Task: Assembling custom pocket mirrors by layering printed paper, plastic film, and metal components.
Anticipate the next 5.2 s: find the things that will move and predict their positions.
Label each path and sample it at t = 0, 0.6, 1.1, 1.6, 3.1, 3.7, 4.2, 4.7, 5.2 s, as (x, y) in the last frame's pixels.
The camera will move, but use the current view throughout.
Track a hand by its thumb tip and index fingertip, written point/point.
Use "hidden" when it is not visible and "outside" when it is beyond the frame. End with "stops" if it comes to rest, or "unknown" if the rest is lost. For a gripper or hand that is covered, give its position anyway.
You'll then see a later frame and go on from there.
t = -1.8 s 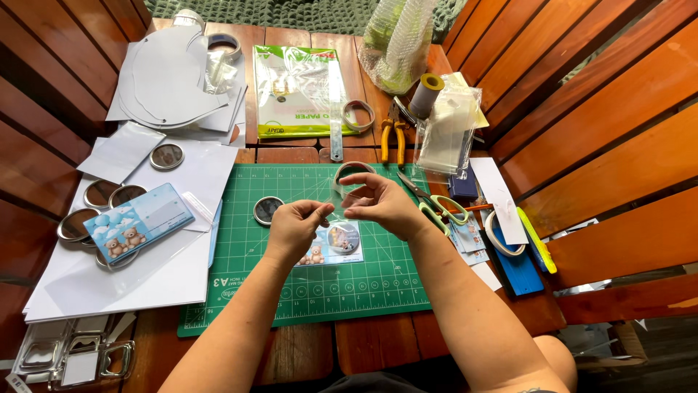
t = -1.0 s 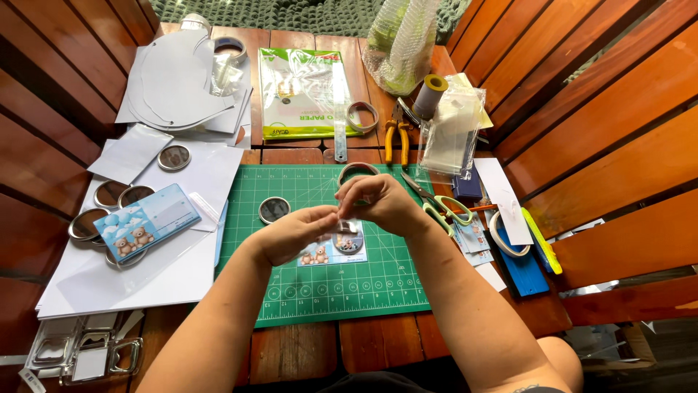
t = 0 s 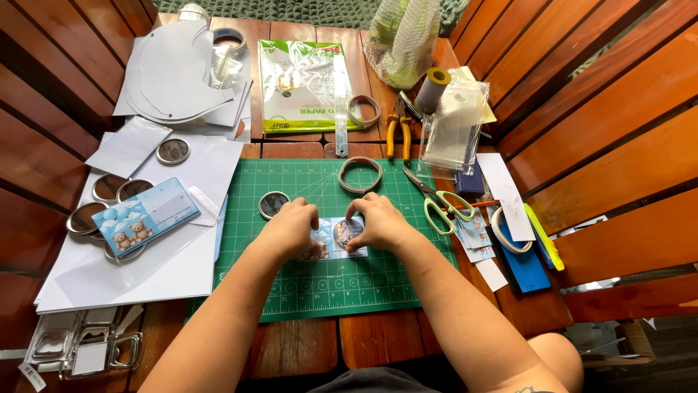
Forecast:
blue teddy bear card with round photo mirror attached: (333, 239) (332, 239) (332, 237) (376, 208) (368, 215) (370, 217) (370, 214) stops
clear plastic sleeve: (305, 251) (306, 248) (302, 245) (292, 254) (294, 252) stops
left hand: (321, 251)/(313, 230) (322, 250)/(317, 219) (321, 237)/(320, 210) (312, 213)/(316, 209) (330, 217)/(331, 219) stops
right hand: (348, 252)/(349, 219) (345, 252)/(349, 219) (345, 240)/(348, 188) (392, 204)/(397, 194) (384, 205)/(383, 191) (386, 205)/(382, 188) (384, 201)/(381, 184) stops

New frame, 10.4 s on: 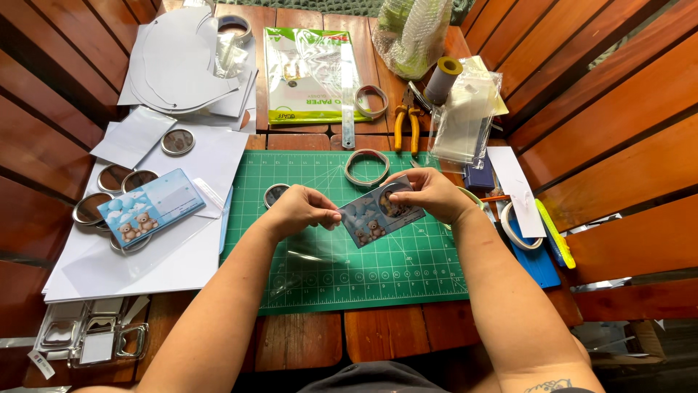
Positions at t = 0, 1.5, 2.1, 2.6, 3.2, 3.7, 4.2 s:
blue teddy bear card with round photo mirror attached: (382, 212) (378, 217) (377, 219) (378, 220) (381, 223) (375, 226) (376, 227)
left hand: (340, 220)/(341, 215) (346, 214)/(350, 210) (342, 230)/(346, 206) (336, 228)/(341, 207) (340, 232)/(346, 212) (340, 229)/(348, 207) (343, 236)/(355, 207)
right hand: (390, 201)/(385, 183) (385, 203)/(380, 186) (384, 206)/(379, 189) (386, 205)/(380, 189) (388, 209)/(380, 193) (384, 212)/(379, 196) (387, 212)/(382, 199)

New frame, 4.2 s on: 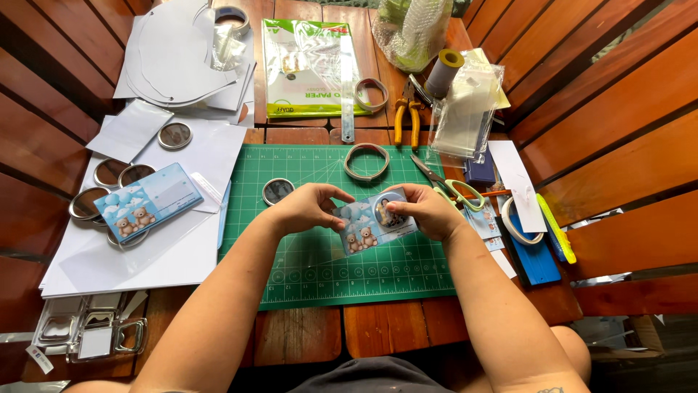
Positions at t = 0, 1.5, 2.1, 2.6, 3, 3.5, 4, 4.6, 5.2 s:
blue teddy bear card with round photo mirror attached: (375, 222) (371, 215) (368, 209) (353, 215) (403, 205) (414, 198) stops
clear plastic sleeve: (306, 252) (306, 251) (298, 214) (296, 208) (296, 200) (300, 186) (304, 194) (306, 190) (309, 185)
left hand: (343, 230)/(354, 202) (343, 240)/(351, 215) (335, 226)/(333, 236) (303, 216)/(306, 216) (322, 209)/(321, 213) (340, 209)/(326, 185) (323, 215)/(291, 216) (321, 211)/(286, 204) (311, 194)/(293, 189)
right hand: (387, 207)/(382, 193) (384, 204)/(380, 187) (385, 199)/(384, 186) (370, 208)/(371, 193) (422, 198)/(424, 189) (431, 200)/(434, 195) stops

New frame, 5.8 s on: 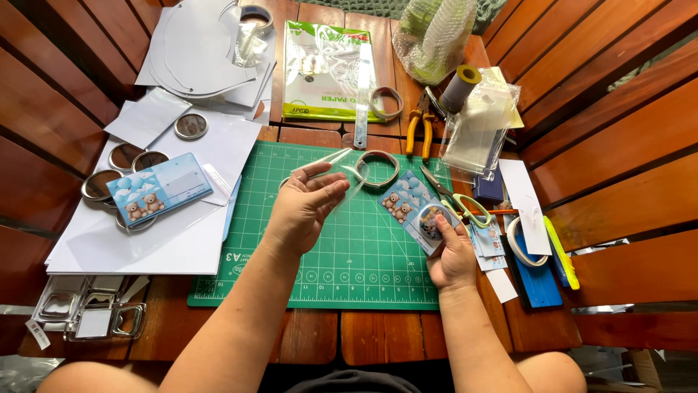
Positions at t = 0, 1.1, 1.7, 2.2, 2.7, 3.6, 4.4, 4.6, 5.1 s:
blue teddy bear card with round photo mirror attached: (420, 212) (381, 212) (382, 208) (382, 209) stops
clear plastic sleeve: (325, 178) (312, 184) (311, 185) (308, 187) (311, 186) (309, 185) (306, 187) (308, 185) (314, 175)
left hand: (342, 183)/(327, 167) (342, 194)/(335, 199) (341, 202)/(345, 200) (339, 210)/(340, 200) (335, 211)/(340, 204) (334, 212)/(335, 197) (334, 214)/(337, 198) (334, 213)/(333, 198) (337, 210)/(331, 196)
right hand: (438, 216)/(440, 210) (404, 210)/(405, 191) (405, 206)/(407, 192) (404, 207)/(405, 195) (404, 207)/(405, 197) (401, 211)/(403, 201) (397, 214)/(398, 205) (398, 213)/(401, 204) (399, 214)/(403, 203)

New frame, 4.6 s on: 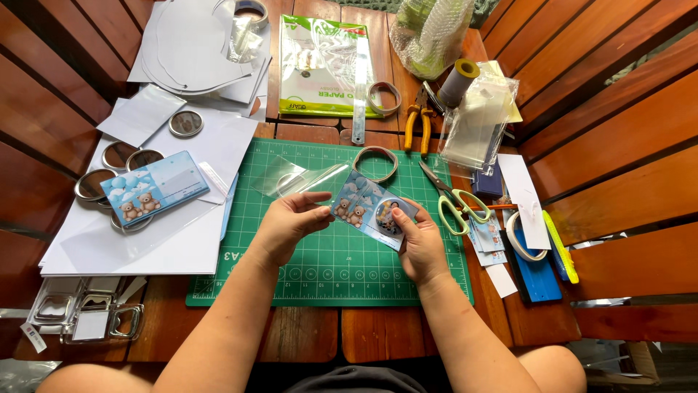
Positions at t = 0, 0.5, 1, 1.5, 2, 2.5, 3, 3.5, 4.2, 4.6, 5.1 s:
clear plastic sleeve: (303, 182) (309, 172) (313, 170) (313, 171) (311, 171) (310, 173) (309, 174) (309, 174) (294, 188) stops
left hand: (330, 210)/(329, 195) (333, 207)/(328, 193) (335, 205)/(332, 196) (331, 203)/(329, 198) (327, 201)/(330, 200) (332, 203)/(331, 194) (337, 207)/(332, 203) (334, 204)/(333, 194) (337, 201)/(334, 187) (336, 191)/(334, 184) (333, 191)/(333, 184)
right hand: (395, 210)/(398, 200) (396, 210)/(400, 199) (394, 209)/(399, 198) (392, 212)/(398, 200) (396, 212)/(400, 200) (399, 213)/(405, 202) (398, 213)/(405, 201) (401, 216)/(408, 204) (386, 221)/(392, 204) stops

